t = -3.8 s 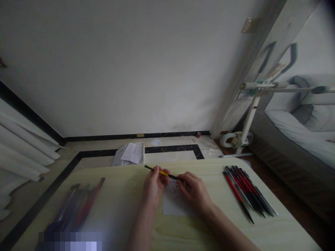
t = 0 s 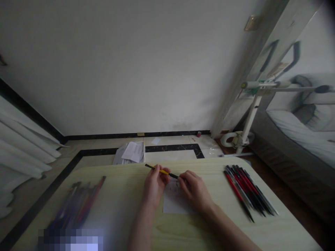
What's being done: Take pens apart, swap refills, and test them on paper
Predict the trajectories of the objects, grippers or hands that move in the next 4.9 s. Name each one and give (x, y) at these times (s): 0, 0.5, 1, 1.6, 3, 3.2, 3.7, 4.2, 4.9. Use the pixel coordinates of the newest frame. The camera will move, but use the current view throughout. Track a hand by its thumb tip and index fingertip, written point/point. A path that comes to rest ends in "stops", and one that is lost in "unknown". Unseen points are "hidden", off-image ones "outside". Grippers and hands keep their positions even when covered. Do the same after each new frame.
black pen grip section: (174, 176) (175, 177) (176, 176) (178, 174) stops
left hand: (161, 166)/(162, 169) (161, 165)/(162, 169) (160, 167)/(164, 166) (167, 170)/(170, 168) (165, 169)/(163, 167) (166, 169)/(165, 168) (163, 167)/(164, 168) stops
right hand: (181, 180)/(179, 182) (181, 182)/(179, 180) (182, 182)/(181, 181) (184, 177)/(184, 178) (185, 176)/(185, 177) stops

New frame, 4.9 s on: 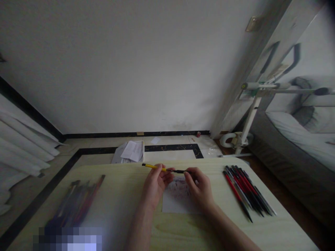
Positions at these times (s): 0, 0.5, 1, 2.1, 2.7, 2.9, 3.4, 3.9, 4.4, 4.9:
left hand: (163, 166)/(164, 168) (166, 169)/(165, 168) (169, 171)/(165, 169) stops

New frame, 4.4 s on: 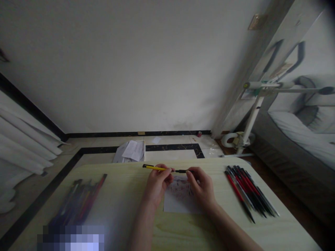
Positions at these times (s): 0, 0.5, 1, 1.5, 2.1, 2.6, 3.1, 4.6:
black pen grip section: (182, 171) (182, 170) (182, 170) (182, 171) (182, 171) (183, 170) (187, 170) (187, 181)

